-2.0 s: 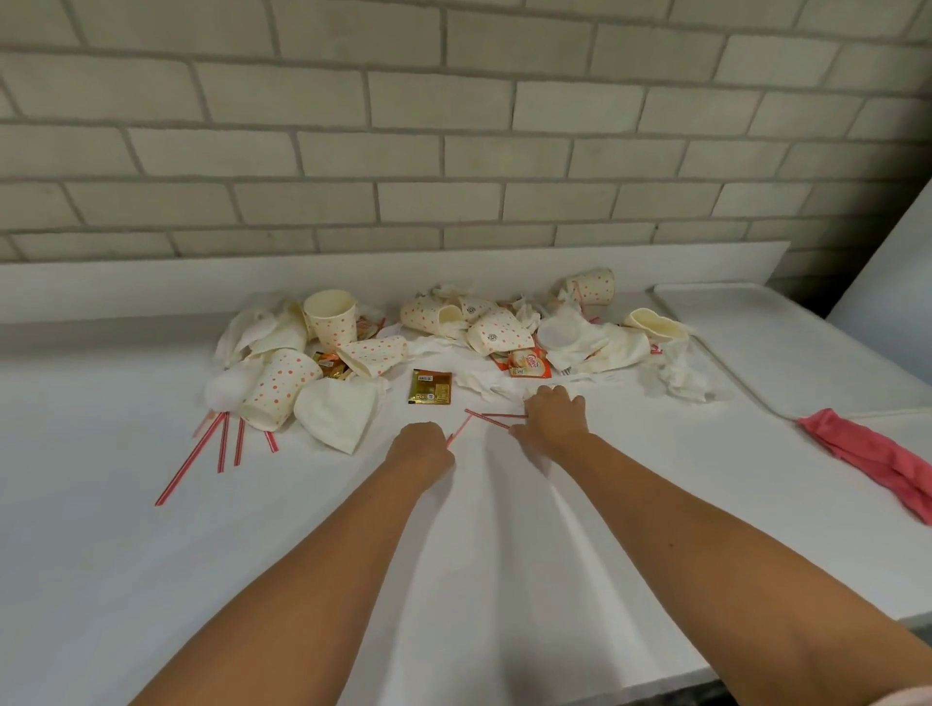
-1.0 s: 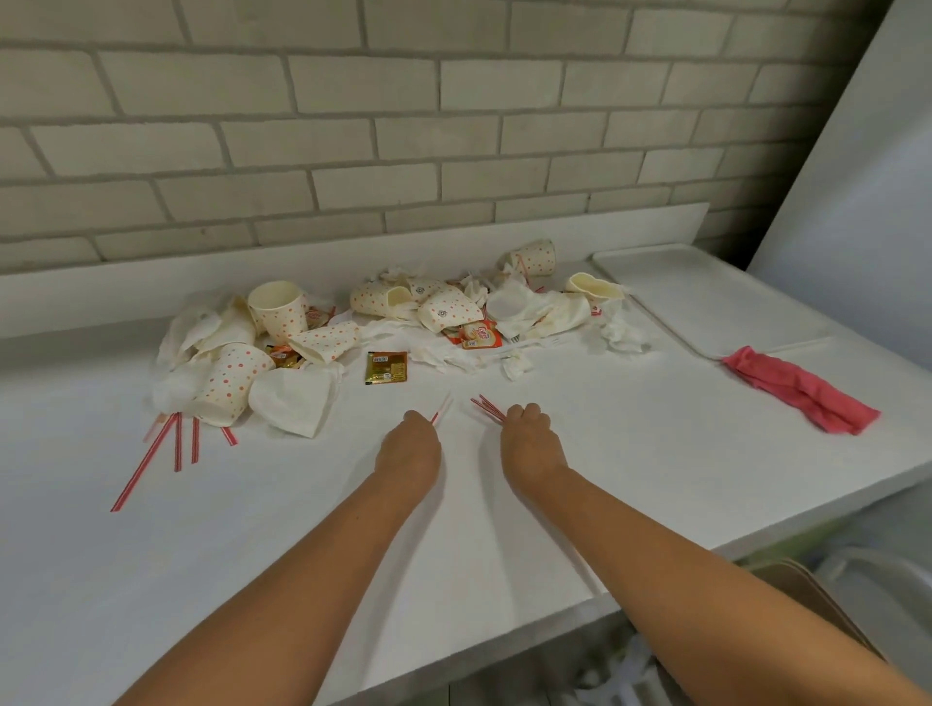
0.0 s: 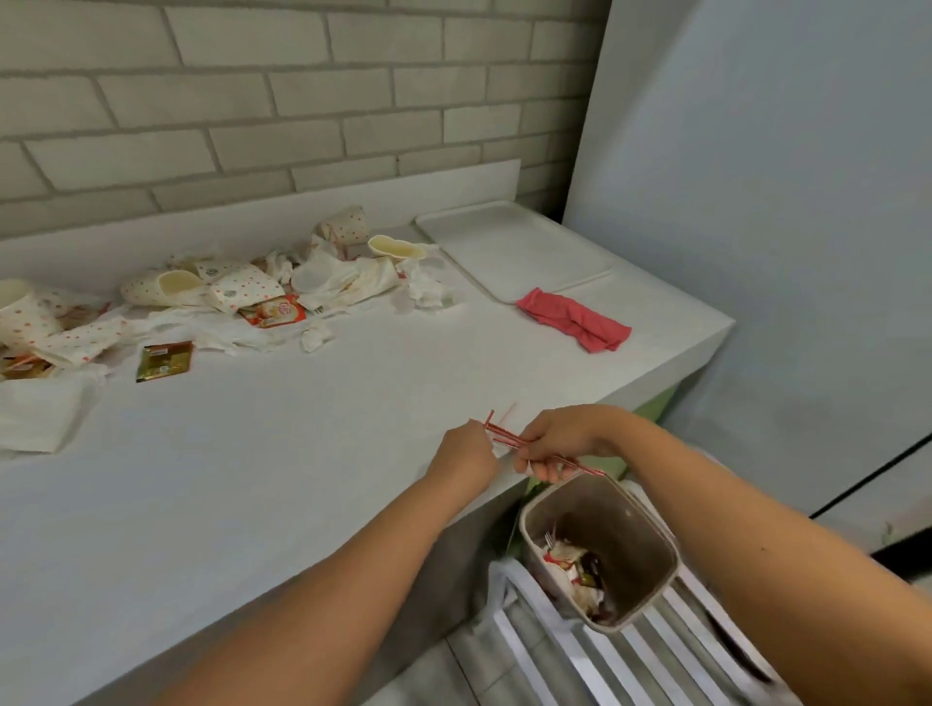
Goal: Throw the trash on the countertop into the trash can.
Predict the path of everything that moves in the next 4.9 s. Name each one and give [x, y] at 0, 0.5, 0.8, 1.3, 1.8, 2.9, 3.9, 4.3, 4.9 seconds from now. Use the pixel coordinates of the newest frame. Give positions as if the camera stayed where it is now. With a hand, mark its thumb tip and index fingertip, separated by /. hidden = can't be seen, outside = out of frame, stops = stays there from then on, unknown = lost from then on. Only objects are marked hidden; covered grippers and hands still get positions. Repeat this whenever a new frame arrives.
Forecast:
thin red and clear straws: [491, 418] [584, 525] hidden hidden hidden hidden hidden hidden hidden
small bunch of red straws: [524, 444] [641, 527] [569, 561] [569, 561] [569, 561] [569, 561] [569, 561] [569, 561] hidden
polka-dot paper cup: outside outside outside outside outside outside [210, 323] [494, 357] [602, 484]
flattened white paper cup: [35, 413] [35, 413] [35, 413] [35, 413] [35, 413] [55, 412] [343, 379] [576, 403] [596, 559]
left hand: [480, 439]/[482, 440] [579, 537]/[586, 539] [577, 504]/[561, 506] [540, 437]/[549, 446] [299, 406]/[291, 393] outside [204, 348]/[172, 327] [477, 368]/[454, 344] [597, 489]/[576, 453]
right hand: [523, 451]/[523, 472] [647, 527]/[652, 547] [623, 512]/[625, 507] [568, 468]/[564, 467] [333, 428]/[341, 427] [44, 423]/[53, 418] [322, 340]/[323, 336] [562, 364]/[561, 367] [648, 495]/[658, 486]

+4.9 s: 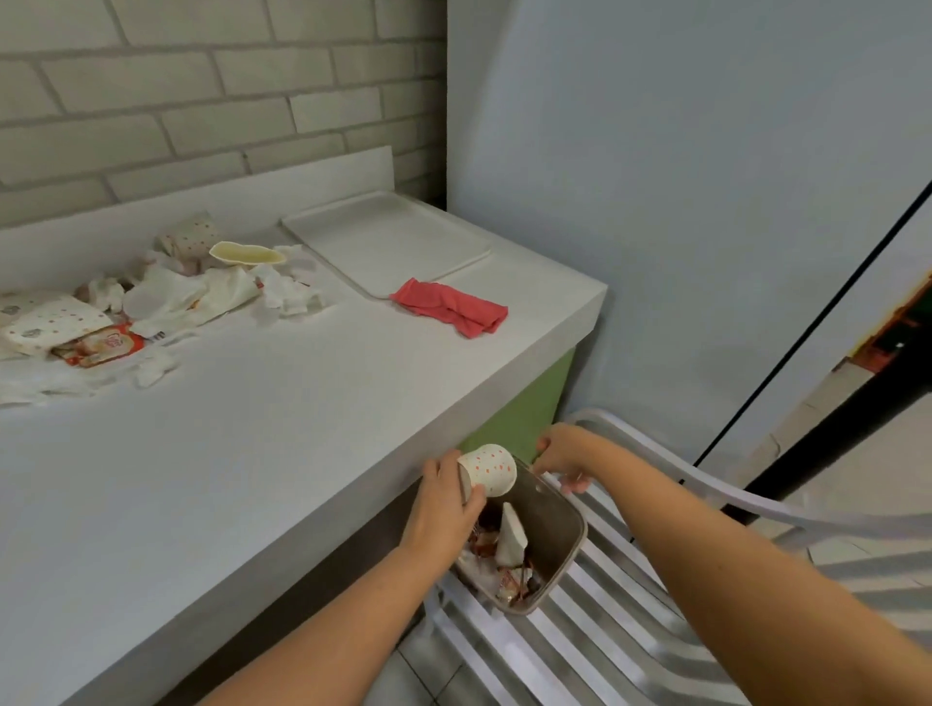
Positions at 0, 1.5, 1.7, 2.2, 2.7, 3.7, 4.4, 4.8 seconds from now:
polka-dot paper cup: [485, 472] hidden hidden hidden hidden [482, 525] stops
crushed polka-dot paper cup: outside outside outside outside outside [301, 342] [480, 485] [487, 566]
crumpled white tissue: outside outside outside outside outside [338, 374] [520, 528] [511, 584]
left hand: [481, 478]/[459, 445] outside outside outside outside [271, 352]/[259, 335] [471, 502]/[452, 449] [459, 485]/[457, 471]
right hand: [536, 472]/[547, 460] outside outside outside outside [321, 365]/[297, 364] [521, 499]/[513, 470] [513, 483]/[501, 473]

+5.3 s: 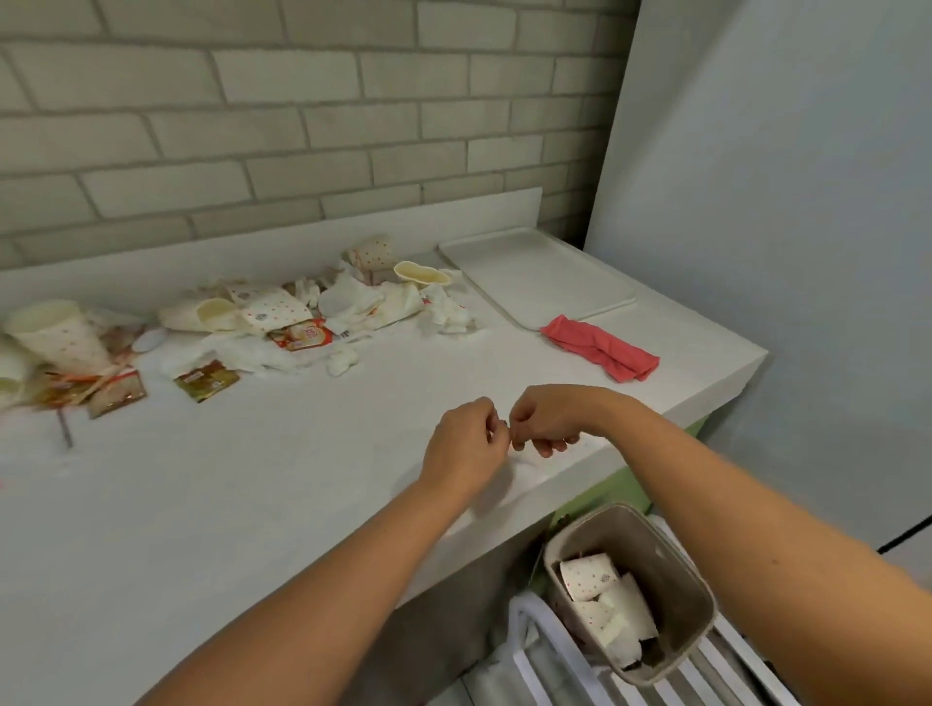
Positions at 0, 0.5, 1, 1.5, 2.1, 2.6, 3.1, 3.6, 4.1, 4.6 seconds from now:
bunch of red straws: outside outside outside outside outside [0, 485] [5, 483] outside [1, 486] [3, 485]
pair of red straws: [64, 426] [64, 426] [64, 426] [35, 438] [42, 453] [65, 450] [60, 462] [61, 473] [81, 450] [102, 464]
left hand: [498, 419]/[493, 433] [172, 427]/[174, 425] outside outside outside outside outside outside outside outside
right hand: [519, 438]/[523, 452] [253, 438]/[252, 447] [40, 445]/[79, 424] outside/[36, 435] [58, 463]/[72, 442] [85, 458]/[90, 440] [75, 458]/[66, 443] [69, 458]/[74, 454] [92, 444]/[89, 434] [83, 467]/[91, 454]

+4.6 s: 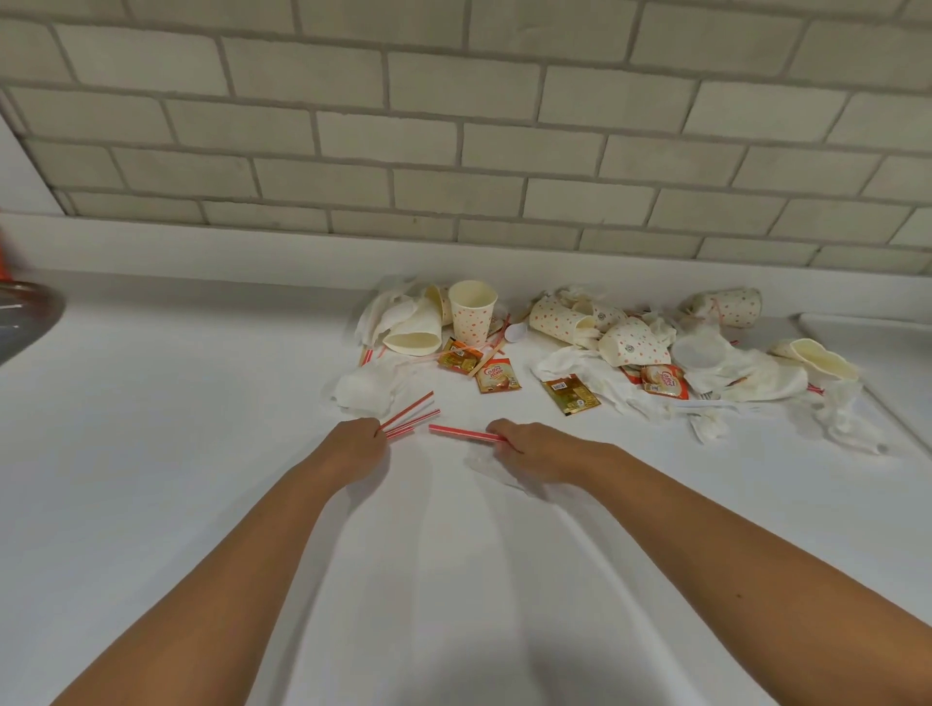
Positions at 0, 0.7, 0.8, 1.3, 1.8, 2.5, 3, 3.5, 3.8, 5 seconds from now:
bunch of red straws: [405, 419] [500, 442] [538, 455] [749, 551] outside outside outside stops
pair of red straws: [470, 434] [573, 466] [620, 471] [900, 607] outside outside outside stops
small white tissue: [366, 389] [366, 389] [366, 389] [366, 389] [366, 389] [366, 389] [366, 389] [366, 389] [366, 389] [389, 358]
left hand: [370, 430]/[371, 449] [489, 448]/[481, 476] [528, 461]/[518, 483] [773, 587]/[768, 610] outside outside outside [825, 548]/[821, 551] [609, 446]/[608, 448] [387, 350]/[383, 368]
right hand: [493, 445]/[486, 430] [621, 489]/[627, 500] [670, 505]/[679, 516] outside outside outside outside [866, 572]/[863, 586] [680, 493]/[674, 501] [481, 372]/[474, 363]

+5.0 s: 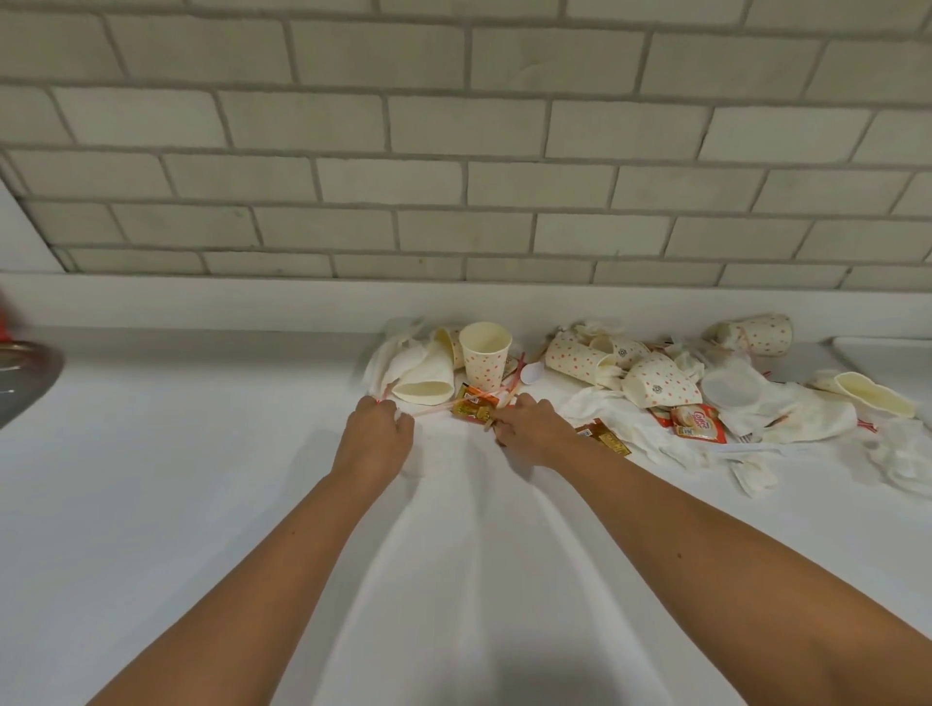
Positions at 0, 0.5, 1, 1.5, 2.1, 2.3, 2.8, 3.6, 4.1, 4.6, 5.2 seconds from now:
small white tissue: [399, 416] [432, 464] [426, 469] [415, 466] [417, 471] [426, 476] [569, 514] outside outside outside outside
orange sachets with wooden stirrers: [505, 421] [512, 428] [531, 458] [485, 442] [479, 450] [494, 451] [669, 485] outside outside outside outside
left hand: [397, 407]/[393, 426] [404, 427]/[409, 432] [406, 425]/[410, 428] [392, 427]/[397, 427] [398, 428]/[399, 429] [406, 432]/[410, 435] [570, 449]/[561, 452] outside outside outside outside
right hand: [499, 423]/[490, 411] [493, 434]/[526, 397] [521, 457]/[544, 442] [476, 425]/[463, 414] [487, 440]/[473, 428] [503, 450]/[490, 432] [668, 472]/[681, 480] outside outside outside outside

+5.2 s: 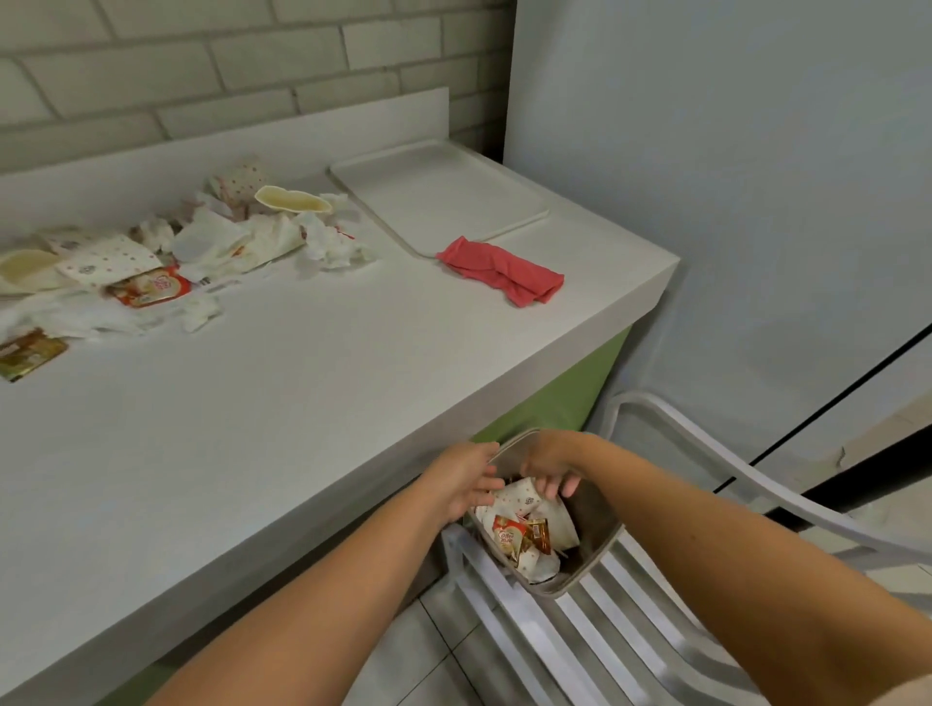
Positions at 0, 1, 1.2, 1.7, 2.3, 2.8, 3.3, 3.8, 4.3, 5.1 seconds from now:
large white tissue: outside outside outside outside outside outside outside outside [242, 247] [544, 445]
squashed white paper cup: outside outside outside outside outside outside outside outside [324, 358] [592, 511]
left hand: [496, 449]/[493, 454] outside/[13, 389] outside outside outside outside outside outside [245, 252]/[232, 276] [518, 456]/[520, 461]
right hand: [525, 471]/[532, 479] [55, 400]/[77, 399] outside outside outside outside outside outside [324, 287]/[320, 308] [600, 463]/[601, 474]

